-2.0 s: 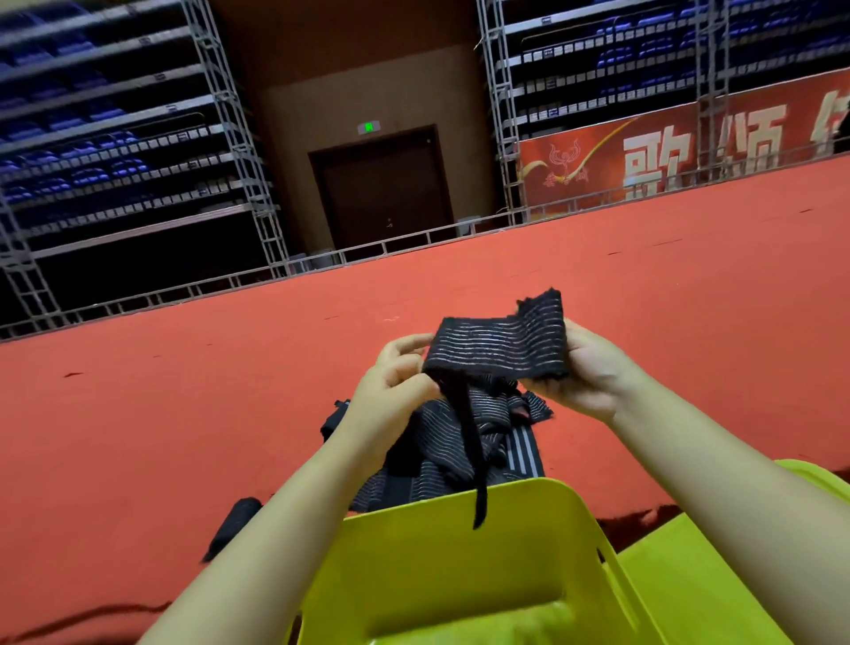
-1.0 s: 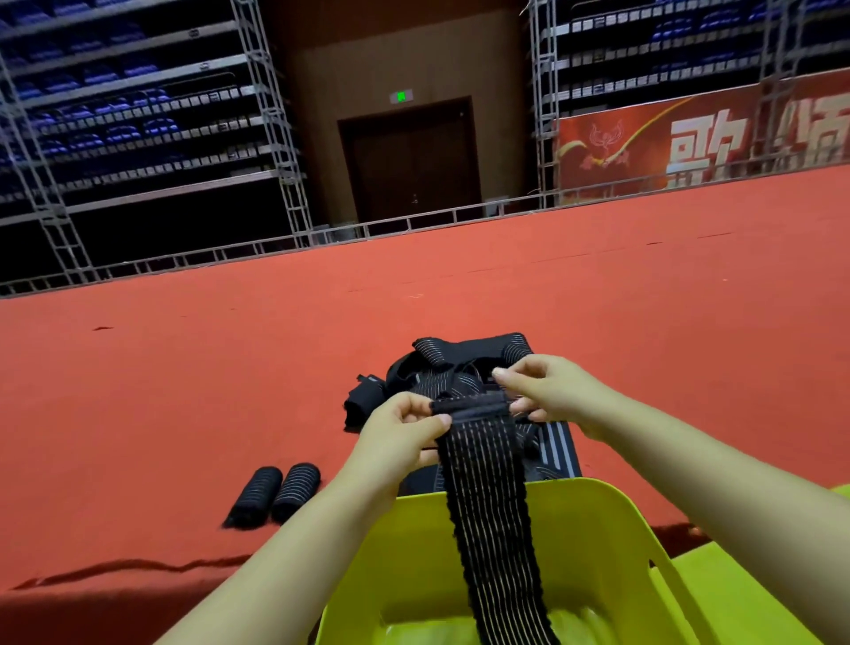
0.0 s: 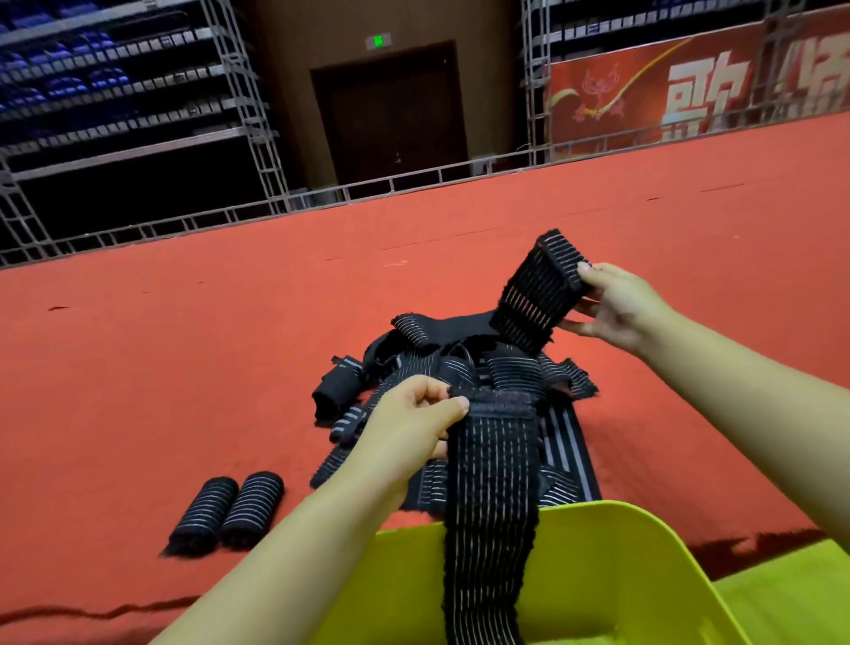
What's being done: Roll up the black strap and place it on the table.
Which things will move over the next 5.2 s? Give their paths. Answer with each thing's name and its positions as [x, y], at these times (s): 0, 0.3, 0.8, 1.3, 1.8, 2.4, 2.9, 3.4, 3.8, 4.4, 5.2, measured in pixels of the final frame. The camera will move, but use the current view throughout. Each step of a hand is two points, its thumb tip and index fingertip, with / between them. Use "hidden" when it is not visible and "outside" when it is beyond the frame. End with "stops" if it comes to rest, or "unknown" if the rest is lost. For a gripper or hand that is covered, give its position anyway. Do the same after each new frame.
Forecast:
black strap with white stripes: [491, 459] [504, 465] [559, 534] [573, 620] [525, 563] [442, 575] outside outside outside outside outside
left hand: [465, 404]/[456, 405] [464, 414]/[454, 386] [522, 495]/[521, 475] [521, 570]/[540, 569] [426, 555]/[458, 576] [331, 538]/[358, 540] [471, 600]/[500, 639] [550, 605]/[544, 581] [542, 636]/outside [493, 593]/[468, 517] outside
right hand: [574, 268]/[581, 277] [605, 255]/[595, 260] [619, 382]/[585, 392] [632, 478]/[581, 478] [771, 474]/[762, 487] [700, 592]/[701, 566] [547, 618]/[571, 619] [625, 570]/[653, 574] [669, 637]/[708, 522] outside/[772, 635] outside/[737, 528]

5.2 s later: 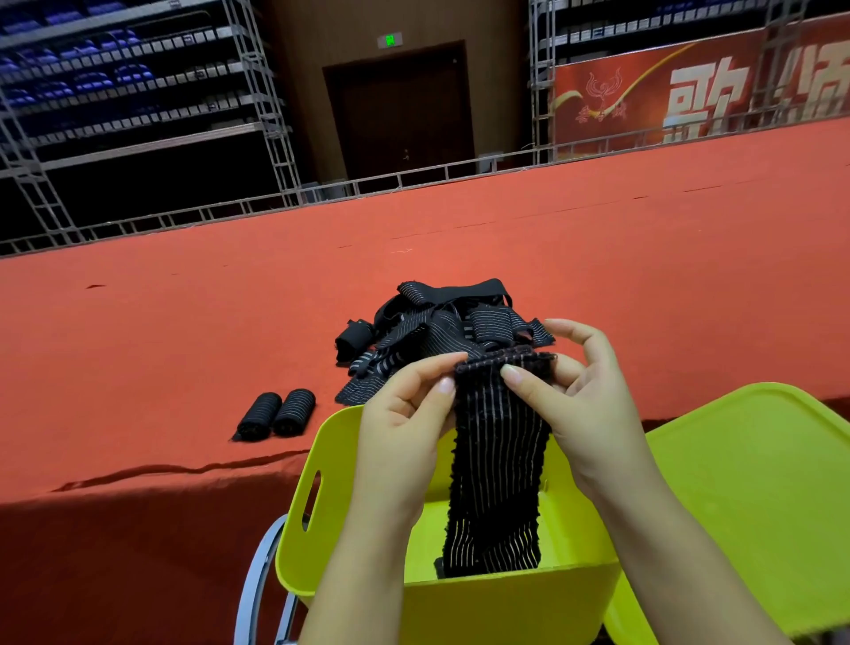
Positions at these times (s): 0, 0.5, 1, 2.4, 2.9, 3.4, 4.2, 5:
left hand: [450, 382]/[469, 358] [450, 379]/[455, 362] [455, 376]/[453, 355] [466, 373]/[453, 335] [468, 393]/[463, 356] [456, 364]/[474, 362] [456, 400]/[451, 349] [464, 385]/[465, 355]
right hand: [503, 370]/[539, 321] [507, 362]/[518, 356] [498, 358]/[520, 341] [504, 383]/[499, 360] [507, 377]/[501, 353] [508, 381]/[505, 371] [505, 391]/[505, 356] [497, 384]/[497, 362]

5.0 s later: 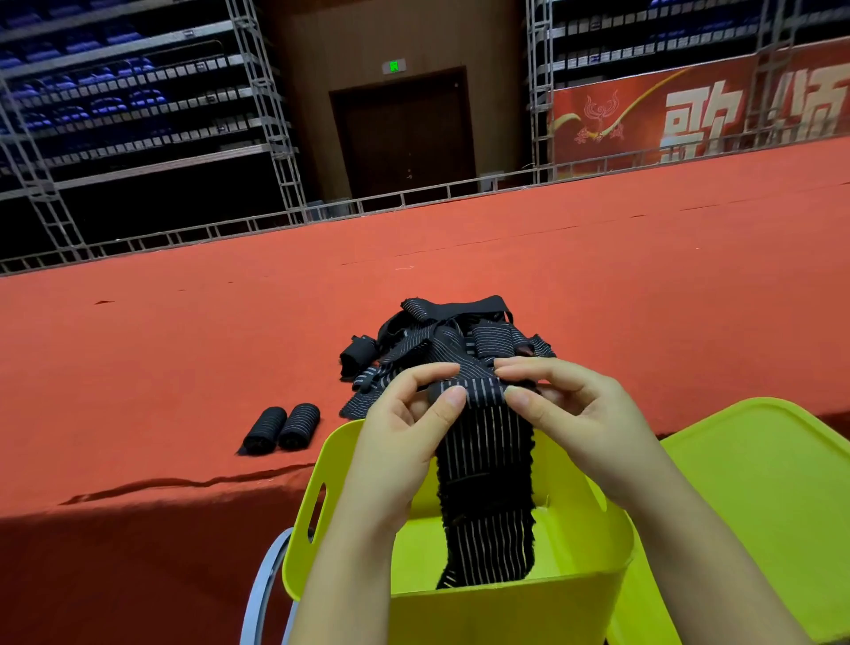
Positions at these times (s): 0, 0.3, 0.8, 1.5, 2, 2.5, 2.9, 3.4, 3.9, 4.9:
black strap with white stripes: [485, 472] [489, 470] [497, 469] [496, 466] [489, 463] [499, 463] [493, 466] [506, 412] [512, 382] [498, 430]
left hand: [465, 397]/[466, 369] [462, 404]/[452, 360] [484, 394]/[474, 375] [469, 414]/[453, 362] [474, 406]/[469, 373] [476, 386]/[479, 356] [487, 398]/[474, 368] [460, 395]/[435, 375] [483, 445]/[490, 439] [475, 374]/[483, 356]
right hand: [496, 396]/[496, 375] [505, 403]/[502, 369] [515, 399]/[519, 377] [503, 405]/[501, 366] [505, 404]/[503, 362] [509, 394]/[508, 367] [505, 391]/[498, 375] [527, 331]/[528, 308] [552, 276]/[559, 254] [505, 383]/[508, 336]

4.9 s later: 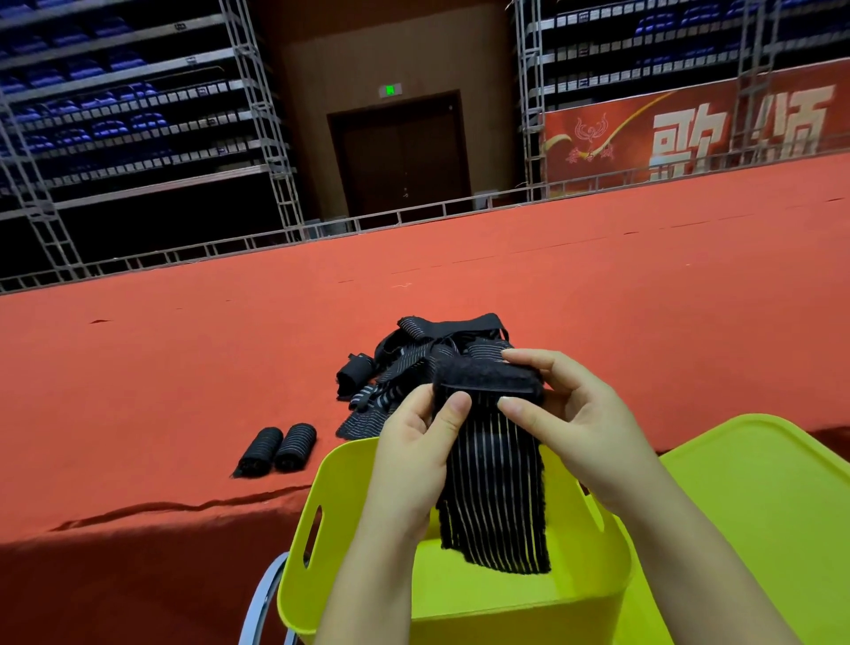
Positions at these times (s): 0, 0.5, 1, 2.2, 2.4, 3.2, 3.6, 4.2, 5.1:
black strap with white stripes: [490, 452] [502, 470] [502, 474] [483, 465] [500, 451] [509, 430] [499, 447] [491, 440] [480, 451]
left hand: [468, 396]/[476, 378] [464, 385]/[482, 379] [488, 435]/[486, 389] [478, 410]/[457, 356] [479, 421]/[436, 364] [475, 418]/[467, 434] [480, 425]/[493, 398] [486, 426]/[484, 430] [477, 425]/[485, 406]
right hand: [496, 405]/[498, 358] [503, 415]/[504, 380] [498, 409]/[499, 375] [504, 407]/[494, 352] [513, 397]/[505, 362] [536, 367]/[539, 340] [507, 388]/[522, 359] [511, 412]/[517, 375] [502, 420]/[506, 391]

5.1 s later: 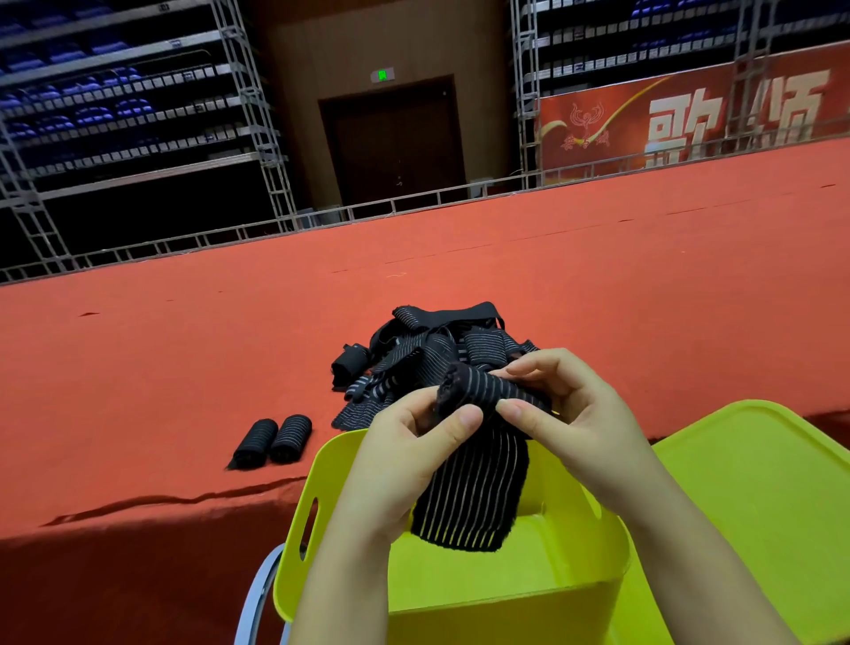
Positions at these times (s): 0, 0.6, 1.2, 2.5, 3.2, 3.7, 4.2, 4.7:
black strap with white stripes: [478, 442] [486, 442] [489, 436] [514, 428] [500, 426] [488, 411] [470, 399] [447, 387]
left hand: [475, 416]/[482, 396] [463, 415]/[465, 373] [472, 418]/[464, 371] [479, 438]/[485, 386] [474, 434]/[473, 381] [469, 412]/[466, 379] [440, 399]/[450, 388] [428, 403]/[424, 384]
right hand: [500, 410]/[504, 380] [527, 402]/[497, 361] [505, 391]/[504, 343] [531, 387]/[531, 360] [540, 404]/[502, 375] [509, 425]/[508, 375] [473, 409]/[476, 381] [452, 395]/[452, 383]

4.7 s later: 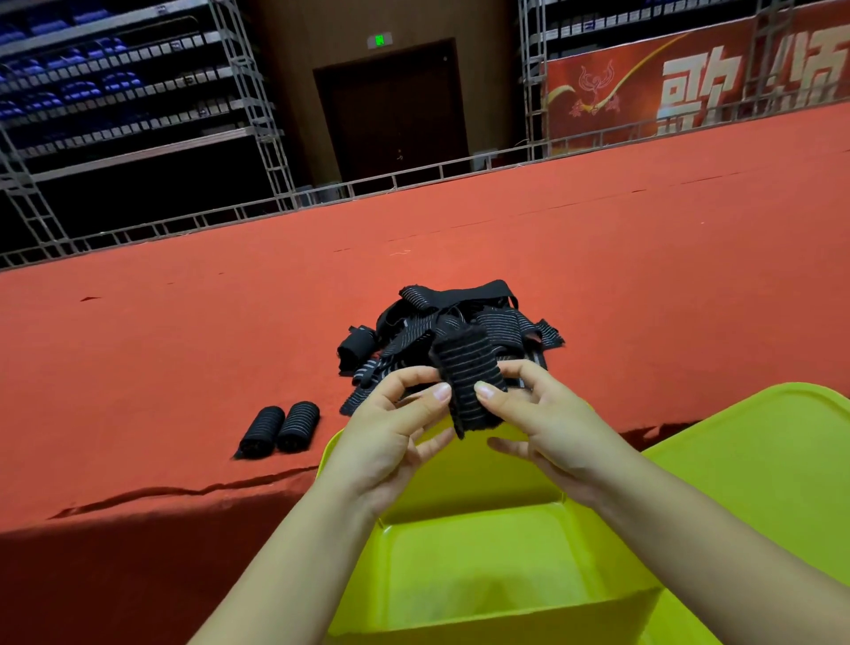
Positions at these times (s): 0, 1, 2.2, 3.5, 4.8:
black strap with white stripes: [469, 378] [328, 409] hidden hidden [326, 403]
black strap with white stripes: hidden [437, 341] [453, 341] [494, 339] [453, 382]
left hand: [449, 397]/[444, 375] [326, 417]/[313, 415] [413, 345]/[406, 336] [433, 323]/[441, 340] [433, 363]/[436, 341]
right hand: [475, 386]/[473, 372] [410, 378]/[418, 373] [489, 366]/[491, 360] [490, 322]/[490, 308] [497, 307]/[506, 311]

